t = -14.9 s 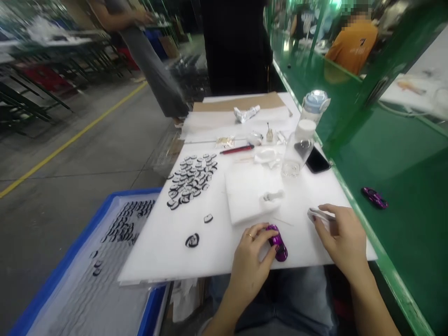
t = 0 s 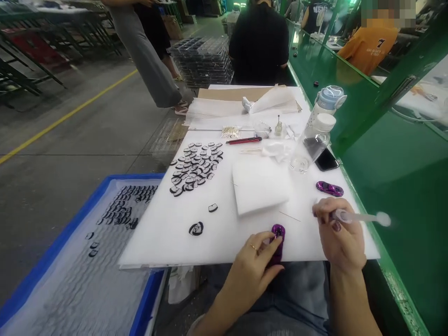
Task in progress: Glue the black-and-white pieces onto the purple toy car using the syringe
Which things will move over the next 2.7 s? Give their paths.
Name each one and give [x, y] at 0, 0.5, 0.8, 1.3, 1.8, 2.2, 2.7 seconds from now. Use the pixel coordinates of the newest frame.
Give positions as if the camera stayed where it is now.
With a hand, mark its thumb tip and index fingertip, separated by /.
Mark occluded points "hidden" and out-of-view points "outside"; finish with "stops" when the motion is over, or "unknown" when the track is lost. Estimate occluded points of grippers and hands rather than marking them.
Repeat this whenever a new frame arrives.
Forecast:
purple toy car: [277, 243] [282, 241] [283, 241] stops
clear glue syringe: [354, 217] [342, 236] [330, 229] [328, 230] [334, 237] [339, 240] [334, 242]
left hand: [276, 258]/[281, 235] [284, 259]/[285, 227] [284, 251]/[286, 224] [285, 252]/[286, 224] [286, 252]/[285, 224] [289, 251]/[285, 224] [290, 251]/[286, 225]
right hand: [322, 211]/[318, 211] [315, 218]/[320, 239] [373, 220]/[331, 247] [371, 225]/[326, 245] [355, 239]/[328, 253] [345, 233]/[332, 255] [372, 249]/[329, 260]

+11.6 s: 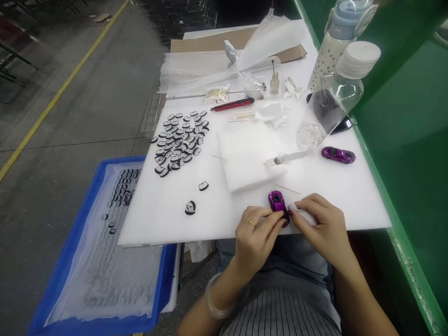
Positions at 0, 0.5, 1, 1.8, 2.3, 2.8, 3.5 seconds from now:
purple toy car: [338, 155] [338, 155] [338, 155] [338, 155] [338, 155] [313, 176] [265, 216]
white wiping cloth: [304, 216] [302, 213] [298, 212] [314, 186] stops
left hand: [280, 217]/[284, 211] [283, 217]/[282, 210] [273, 214]/[277, 200] [275, 207]/[274, 188] [255, 208]/[263, 202] [255, 210]/[264, 209] [264, 229]/[266, 196]
right hand: [294, 211]/[293, 210] [293, 211]/[292, 210] [287, 209]/[290, 215] [287, 214]/[288, 197] unknown

